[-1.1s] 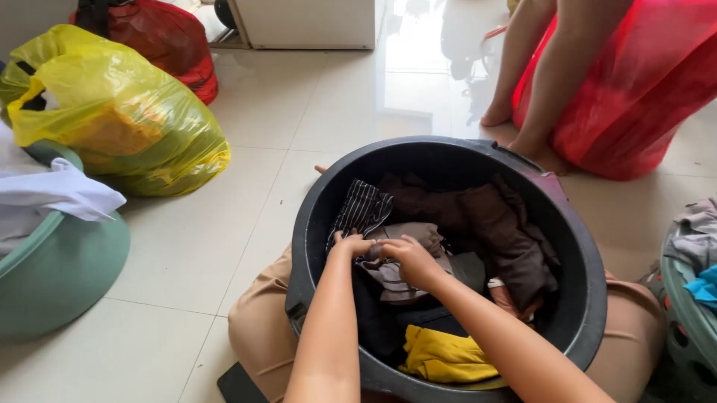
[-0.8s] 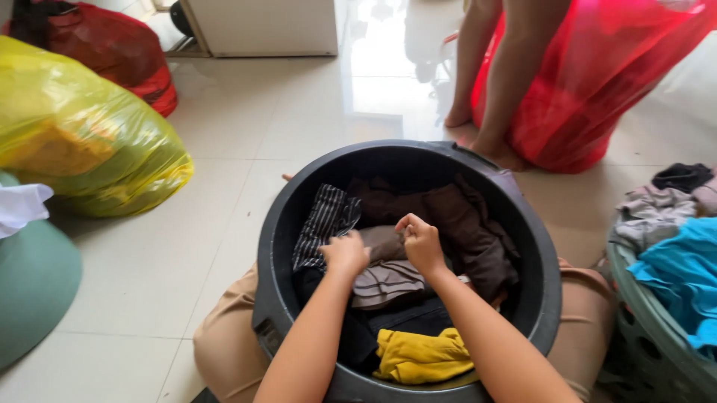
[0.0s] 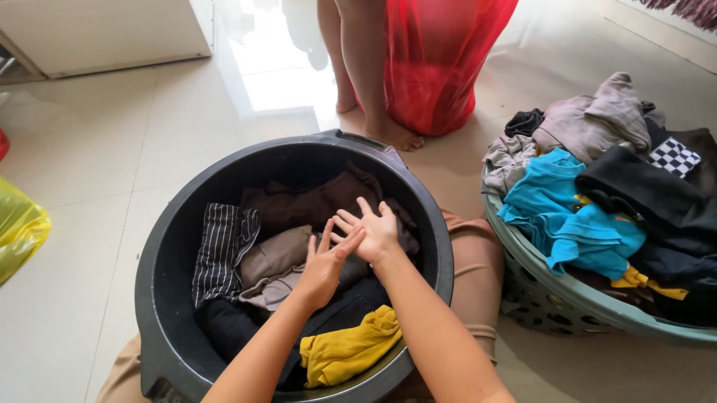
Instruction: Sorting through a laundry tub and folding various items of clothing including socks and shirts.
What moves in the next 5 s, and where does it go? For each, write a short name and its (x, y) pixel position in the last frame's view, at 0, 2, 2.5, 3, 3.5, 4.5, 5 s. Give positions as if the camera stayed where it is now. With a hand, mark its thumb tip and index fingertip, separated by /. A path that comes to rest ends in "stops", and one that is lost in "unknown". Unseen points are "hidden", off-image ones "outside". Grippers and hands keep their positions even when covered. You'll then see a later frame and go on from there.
black socks: (633, 185) (609, 126) (295, 206) (317, 211) (308, 226) (296, 231) (292, 226)
left hand: (343, 247)/(365, 230) (339, 273)/(341, 259) (265, 214)/(296, 213) (296, 232)/(291, 215) (282, 213)/(283, 208) (262, 208)/(279, 214) (236, 200)/(260, 209)
right hand: (384, 198)/(363, 197) (635, 127)/(649, 119) (293, 265)/(294, 225) (359, 179)/(359, 178) (358, 195)/(360, 180) (314, 242)/(309, 218) (355, 185)/(350, 172)

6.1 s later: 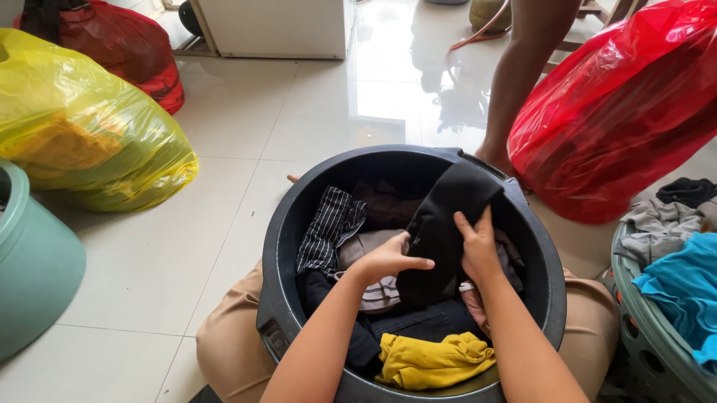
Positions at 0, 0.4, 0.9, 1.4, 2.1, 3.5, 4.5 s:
black socks: (446, 229) (462, 220) (392, 231) (391, 233) stops
left hand: (432, 258)/(426, 246) (424, 280)/(419, 274) (392, 253)/(377, 233) (393, 289)/(385, 278) (394, 281)/(390, 282) (390, 255)/(384, 254) (383, 265)/(377, 255)
right hand: (457, 213)/(476, 188) (484, 194)/(510, 174) (409, 265)/(413, 237) (404, 287)/(401, 278) (404, 283)/(409, 280) (415, 281)/(404, 255) (410, 260)/(405, 245)

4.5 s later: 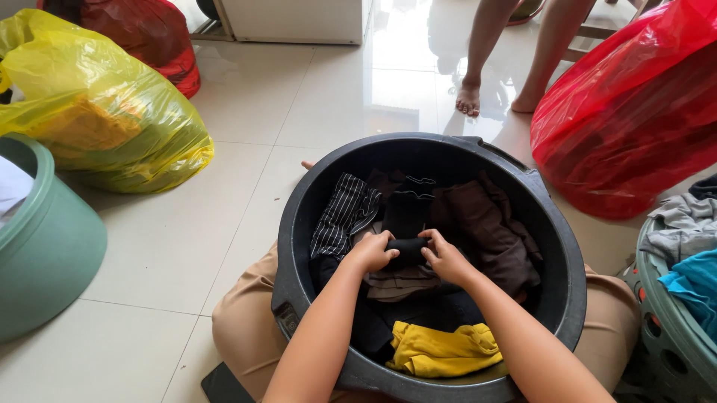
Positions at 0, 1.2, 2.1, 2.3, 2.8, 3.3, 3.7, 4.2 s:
left hand: (396, 254)/(390, 245) (404, 295)/(401, 277) (405, 274)/(401, 269) (403, 272)/(397, 267) (398, 265)/(397, 252) (399, 233)/(379, 226) (387, 211)/(391, 228) (392, 212)/(387, 236)
right hand: (424, 250)/(419, 235) (414, 295)/(413, 275) (419, 293)/(414, 269) (422, 287)/(413, 269) (422, 260)/(422, 250) (420, 261)/(418, 235) (418, 245)/(418, 232) (423, 242)/(415, 227)

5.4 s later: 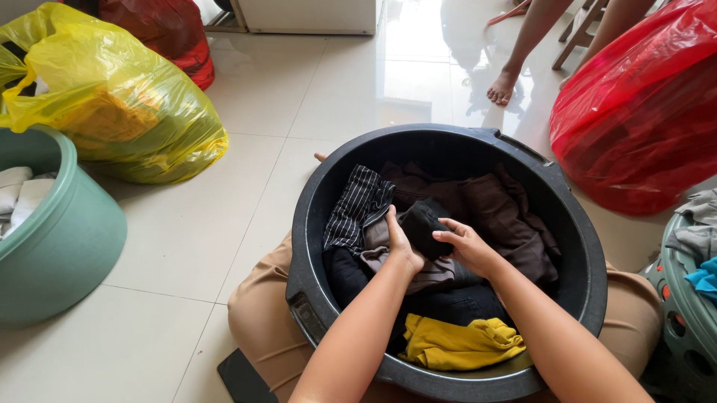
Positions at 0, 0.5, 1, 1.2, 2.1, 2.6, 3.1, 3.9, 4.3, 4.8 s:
black socks: (425, 227) (422, 225) (426, 228) (428, 227) (459, 223) (457, 236) (470, 243) (451, 245) (447, 250) (451, 246)
left hand: (390, 200)/(420, 212) (390, 215)/(410, 225) (384, 207)/(405, 219) (388, 203)/(409, 209) (440, 214)/(448, 203) (438, 221)/(454, 214) (476, 246)/(469, 226) (455, 223)/(452, 223) (450, 228)/(452, 230) (448, 219)/(454, 228)
right hand: (433, 234)/(430, 222) (415, 245)/(426, 214) (440, 222)/(443, 209) (445, 214)/(438, 213) (488, 211)/(468, 205) (488, 212)/(469, 193) (510, 202)/(482, 192) (519, 199)/(473, 185) (497, 205)/(473, 190) (472, 223)/(466, 188)

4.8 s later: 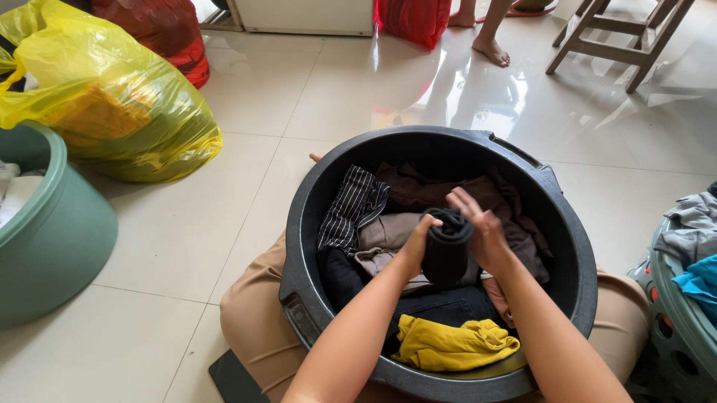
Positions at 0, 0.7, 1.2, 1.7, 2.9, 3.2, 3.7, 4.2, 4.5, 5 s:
black socks: (446, 246) (441, 244) (461, 244) (469, 246) (446, 225) (440, 233) (444, 243) (462, 227) (465, 218) (451, 222)
left hand: (443, 219)/(449, 229) (429, 218)/(438, 213) (446, 227)/(449, 221) (456, 230)/(454, 231) (414, 206)/(422, 216) (415, 212)/(421, 222) (414, 213)/(416, 217) (434, 207)/(439, 214) (451, 216)/(447, 203) (439, 217)/(431, 192)
right hand: (467, 223)/(461, 189) (465, 222)/(446, 202) (512, 205)/(458, 196) (504, 202)/(451, 204) (437, 225)/(450, 217) (435, 236)/(443, 226) (446, 238)/(442, 224) (482, 209)/(465, 206) (482, 199)/(469, 202) (458, 211)/(468, 204)

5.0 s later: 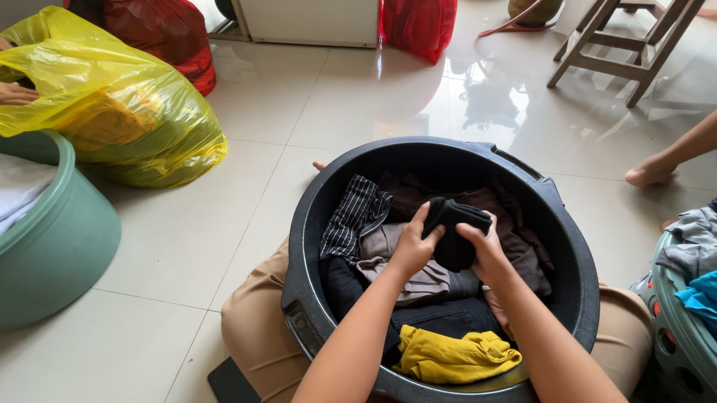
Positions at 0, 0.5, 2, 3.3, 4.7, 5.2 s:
black socks: (455, 232) (448, 241) (468, 233) (451, 211) (447, 217) (445, 224)
left hand: (443, 227)/(435, 202) (423, 236)/(432, 206) (465, 265)/(453, 224) (426, 230)/(417, 230) (442, 246)/(452, 223) (431, 253)/(418, 208)
right hand: (462, 222)/(471, 214) (455, 237)/(454, 218) (477, 218)/(486, 219) (449, 229)/(475, 209) (456, 227)/(468, 228) (445, 239)/(454, 217)

